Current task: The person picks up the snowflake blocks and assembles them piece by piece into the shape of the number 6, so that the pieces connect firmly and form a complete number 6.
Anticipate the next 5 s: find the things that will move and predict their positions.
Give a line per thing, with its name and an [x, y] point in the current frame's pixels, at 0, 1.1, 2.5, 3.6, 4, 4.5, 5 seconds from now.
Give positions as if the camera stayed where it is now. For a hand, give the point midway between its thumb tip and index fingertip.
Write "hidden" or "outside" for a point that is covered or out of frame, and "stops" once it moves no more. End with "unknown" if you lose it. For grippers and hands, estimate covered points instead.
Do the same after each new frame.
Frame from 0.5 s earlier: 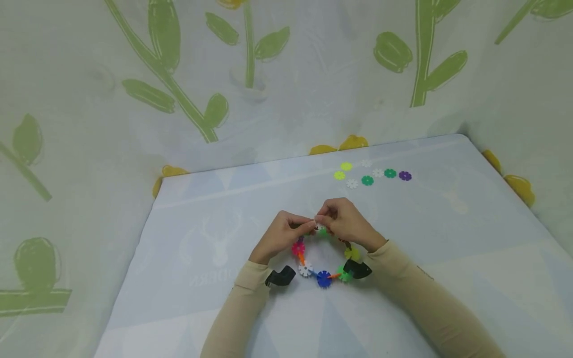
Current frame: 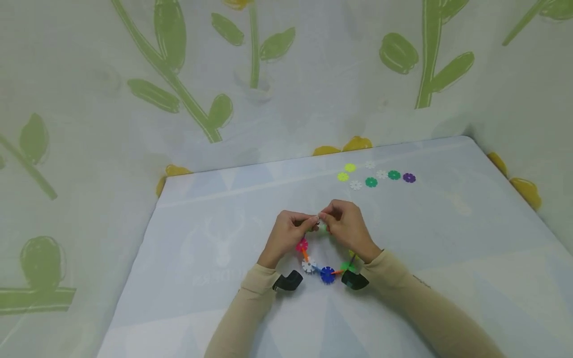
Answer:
multicolored snowflake block ring: [327, 250] [331, 261] [328, 254] [336, 252] [333, 251] [334, 255] [333, 256]
left hand: [318, 222] [322, 234] [319, 221] [323, 223] stops
right hand: [318, 218] [323, 227] [324, 214] [326, 210] [323, 216] [326, 211] [329, 215]

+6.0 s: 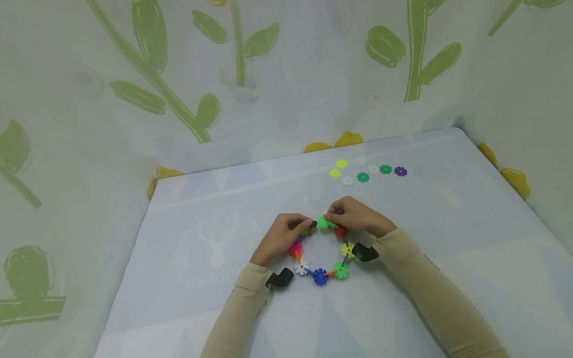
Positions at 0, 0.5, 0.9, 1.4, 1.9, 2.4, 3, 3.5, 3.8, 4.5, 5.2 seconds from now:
multicolored snowflake block ring: [321, 250] [320, 250] [318, 250] [319, 250] [318, 257] [314, 260] [313, 261] [315, 260] [316, 259] [319, 260] [321, 256]
white snowflake block: hidden hidden hidden hidden [330, 210] [329, 214] [325, 220] [317, 213] [312, 217] [308, 226] [308, 222]
left hand: [313, 226] [313, 225] [311, 225] [310, 222] [304, 231] [298, 235] [296, 236] [297, 235] stops
right hand: [326, 222] [323, 222] [320, 222] [316, 222] [325, 208] [327, 216] [329, 219] [317, 214] [311, 218] [310, 226] [311, 216]

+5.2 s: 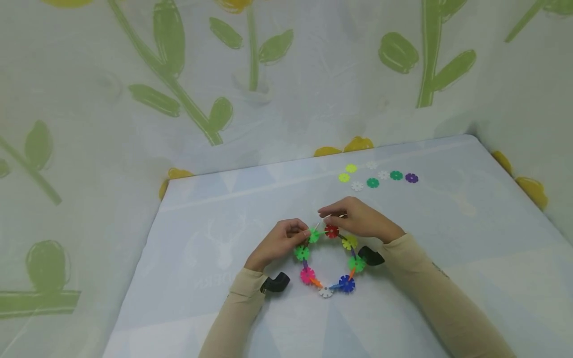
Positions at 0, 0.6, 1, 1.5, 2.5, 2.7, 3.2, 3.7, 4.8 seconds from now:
white snowflake block: [357, 186] [357, 186] [357, 186] [357, 183] [333, 206] [326, 213] [321, 221] [321, 222] [318, 227]
right hand: [320, 220] [320, 227] [321, 225] [355, 184] [332, 203] [325, 210] [319, 217] [318, 218] [315, 222]

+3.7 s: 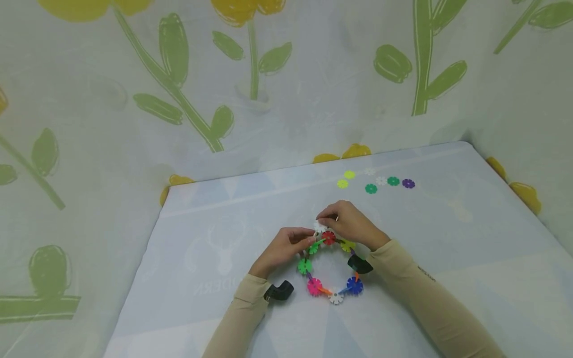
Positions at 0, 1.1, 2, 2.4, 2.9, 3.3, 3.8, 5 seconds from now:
white snowflake block: [381, 180] [381, 180] [381, 180] [381, 180] [381, 184] [365, 189] [343, 196] [320, 222]
right hand: [317, 223] [314, 227] [385, 171] [381, 178] [380, 184] [365, 185] [343, 198] [322, 221]

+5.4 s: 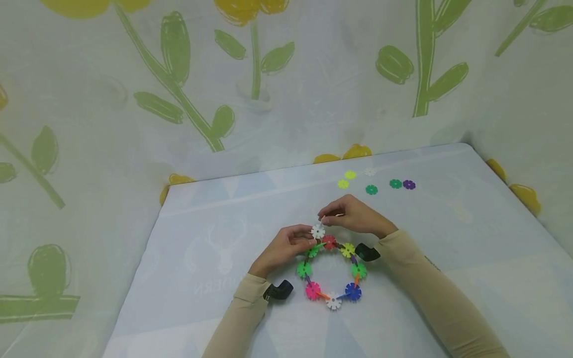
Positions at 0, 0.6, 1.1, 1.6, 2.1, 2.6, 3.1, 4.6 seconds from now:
white snowflake block: [318, 231] [317, 230] [317, 231] [315, 231] [314, 234] [312, 243] stops
white snowflake block: [320, 222] [318, 221] [318, 222] [315, 222] [315, 225] [311, 232] stops
green snowflake block: [372, 189] [372, 189] [372, 189] [372, 189] [372, 189] [372, 189] [371, 190] [313, 217]
right hand: [320, 221] [317, 221] [315, 224] [313, 222] [313, 225] [323, 214] [370, 187] [314, 214]

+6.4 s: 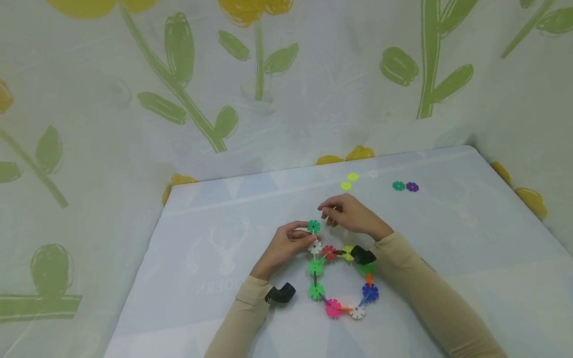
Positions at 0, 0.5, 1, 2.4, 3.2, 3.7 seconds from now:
purple snowflake block: [412, 187] [413, 186] [414, 186] [341, 202] [324, 217] [321, 220]
right hand: [320, 211] [390, 174] [413, 183] [343, 202] [324, 218] [321, 221]

